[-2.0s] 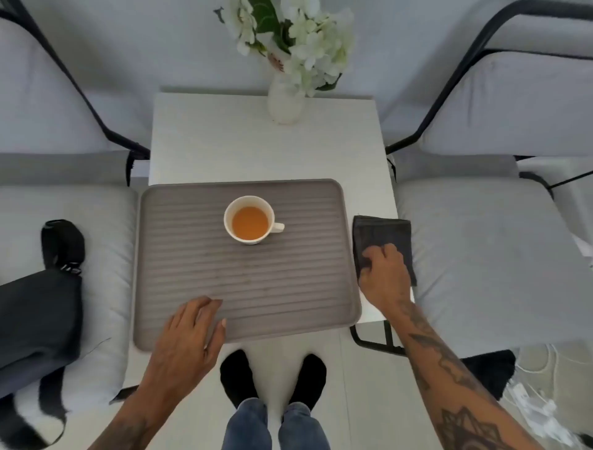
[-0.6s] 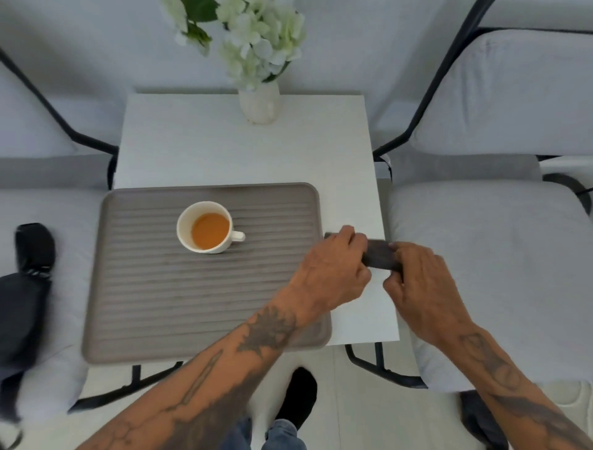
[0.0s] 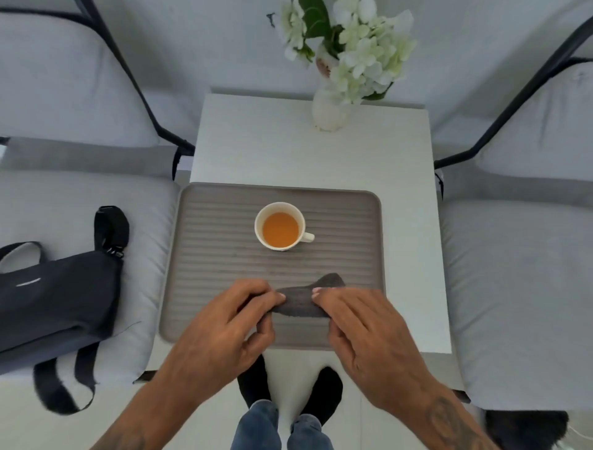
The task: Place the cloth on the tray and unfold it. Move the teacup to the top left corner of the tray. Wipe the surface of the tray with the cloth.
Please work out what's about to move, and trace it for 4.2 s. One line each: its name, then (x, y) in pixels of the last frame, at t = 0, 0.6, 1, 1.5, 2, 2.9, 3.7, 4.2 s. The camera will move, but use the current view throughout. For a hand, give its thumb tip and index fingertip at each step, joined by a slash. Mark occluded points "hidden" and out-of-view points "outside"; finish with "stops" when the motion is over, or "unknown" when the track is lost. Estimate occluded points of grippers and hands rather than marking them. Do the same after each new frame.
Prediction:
dark gray cloth: (301, 300) (287, 318) (286, 324) (286, 324) (286, 324) (286, 324) (286, 318) (290, 320)
white teacup with tea: (280, 226) (280, 226) (280, 226) (275, 224) (219, 196) (203, 197) stops
left hand: (266, 310)/(276, 294) (267, 356)/(277, 337) (265, 260)/(246, 214) (273, 252)/(266, 204) (219, 227)/(212, 177) (182, 249)/(175, 230) (269, 323)/(248, 334) (275, 323)/(265, 321)
right hand: (332, 319)/(318, 296) (301, 288)/(300, 267) (291, 256)/(300, 206) (275, 248)/(287, 205) (222, 221)/(232, 181) (256, 325)/(268, 287) (278, 347)/(275, 340) (311, 302)/(313, 294)

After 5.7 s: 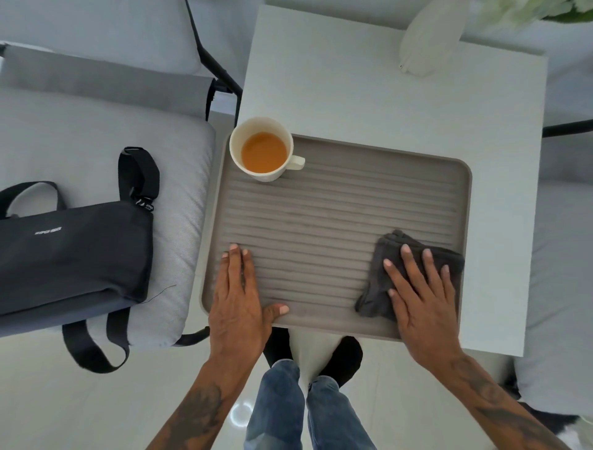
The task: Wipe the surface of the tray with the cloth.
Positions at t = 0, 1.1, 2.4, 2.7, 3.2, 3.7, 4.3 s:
dark gray cloth: (410, 278) (285, 266) (364, 252) (289, 235) (368, 236) (409, 251) (317, 221)
left hand: (288, 306)/(242, 254) (274, 311)/(239, 259) (288, 311)/(243, 261) (286, 307)/(241, 262) (288, 308)/(244, 261) (288, 306)/(244, 259) (283, 311)/(243, 258)
right hand: (391, 285)/(388, 257) (268, 270)/(265, 260) (335, 260)/(329, 239) (280, 244)/(274, 228) (338, 244)/(338, 226) (401, 246)/(403, 232) (312, 224)/(312, 211)

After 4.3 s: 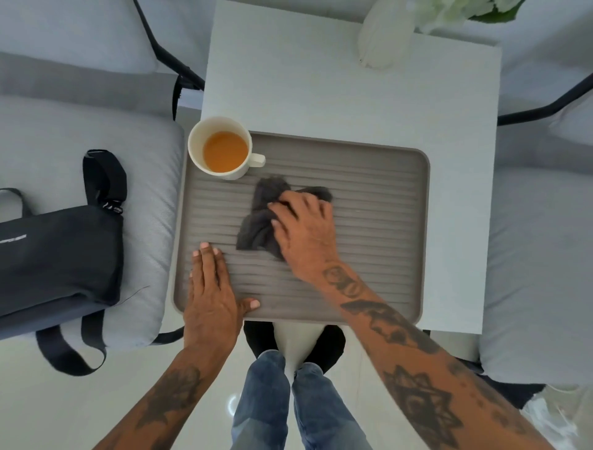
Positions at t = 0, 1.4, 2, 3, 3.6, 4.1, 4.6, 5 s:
dark gray cloth: (282, 217) (276, 273) (341, 282) (302, 277) (388, 271) (305, 231) (399, 192) (286, 183)
gray-brown ribbed tray: (303, 225) (303, 225) (302, 232) (310, 224) (306, 223) (314, 218) stops
left hand: (256, 305)/(213, 256) (243, 301)/(213, 254) (189, 293)/(166, 268) (192, 304)/(187, 272) (195, 303)/(189, 267) (277, 297)/(260, 258) (281, 296)/(261, 250) (282, 298)/(262, 254)
right hand: (278, 220)/(278, 208) (272, 300)/(254, 279) (331, 305)/(324, 290) (289, 299)/(279, 283) (383, 284)/(382, 270) (277, 235)/(275, 216) (401, 175)/(404, 158) (266, 194)/(268, 174)

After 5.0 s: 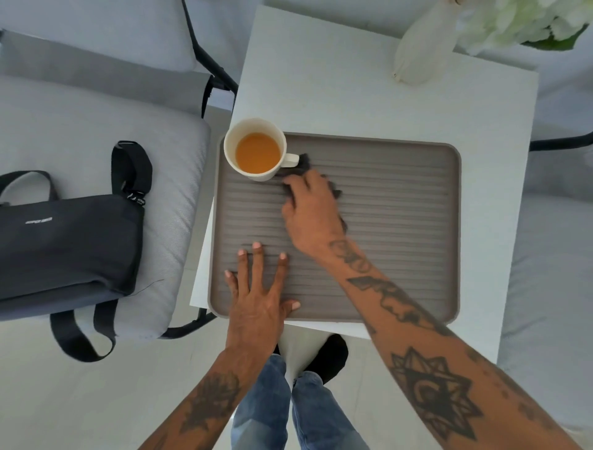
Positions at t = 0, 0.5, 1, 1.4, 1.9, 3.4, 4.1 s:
dark gray cloth: (310, 190) (284, 190) (326, 203) (426, 216) (414, 186) (358, 242) (370, 261)
left hand: (294, 305)/(278, 259) (293, 298)/(281, 264) (292, 306)/(279, 258) (293, 306)/(280, 258) (299, 300)/(281, 261) (292, 306)/(282, 256) (275, 316)/(262, 283)
right hand: (289, 199)/(292, 180) (267, 200)/(272, 189) (316, 203)/(316, 187) (418, 216)/(423, 199) (418, 189)/(420, 167) (358, 252)/(350, 235) (367, 262)/(357, 246)

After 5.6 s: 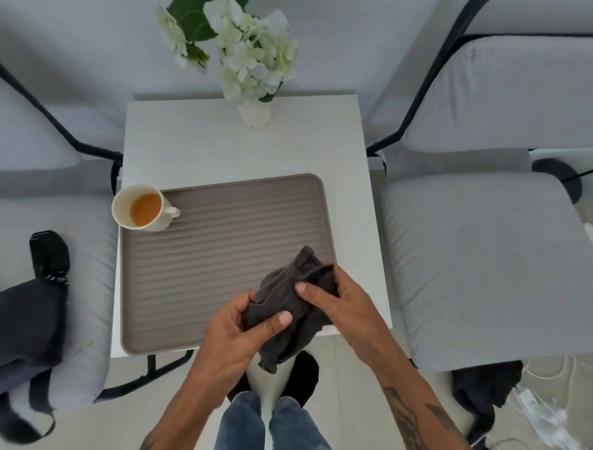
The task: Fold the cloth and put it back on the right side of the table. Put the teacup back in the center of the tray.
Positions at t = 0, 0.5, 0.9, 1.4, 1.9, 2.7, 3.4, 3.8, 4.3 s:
dark gray cloth: (290, 306) (349, 269) (364, 211) (356, 250) (359, 258) (365, 264) stops
white teacup with tea: (142, 208) (142, 208) (142, 208) (142, 208) (142, 208) (142, 208) (137, 205) (191, 234) (216, 255)
left hand: (289, 319)/(281, 302) (337, 267)/(337, 250) (353, 255)/(358, 242) (344, 297)/(351, 273) (354, 272)/(360, 245) (131, 252)/(109, 230) (145, 232)/(122, 187) (198, 263)/(174, 215) (225, 284)/(200, 238)
right hand: (297, 286)/(301, 271) (378, 255)/(379, 218) (389, 241)/(390, 234) (369, 283)/(366, 269) (365, 304)/(367, 275) (236, 248)/(235, 229) (172, 215)/(167, 202) (226, 243)/(223, 228) (246, 261)/(241, 245)

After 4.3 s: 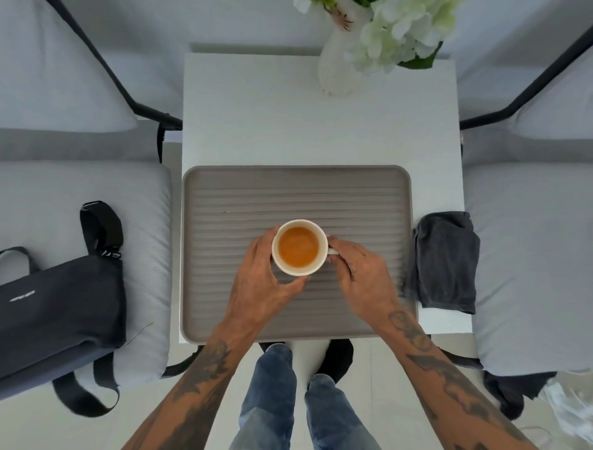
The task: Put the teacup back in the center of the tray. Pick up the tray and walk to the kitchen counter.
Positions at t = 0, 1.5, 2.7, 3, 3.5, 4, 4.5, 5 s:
left hand: (313, 281)/(284, 227) (183, 264)/(196, 245) unknown
right hand: (331, 255)/(326, 237) (413, 243)/(408, 235) unknown

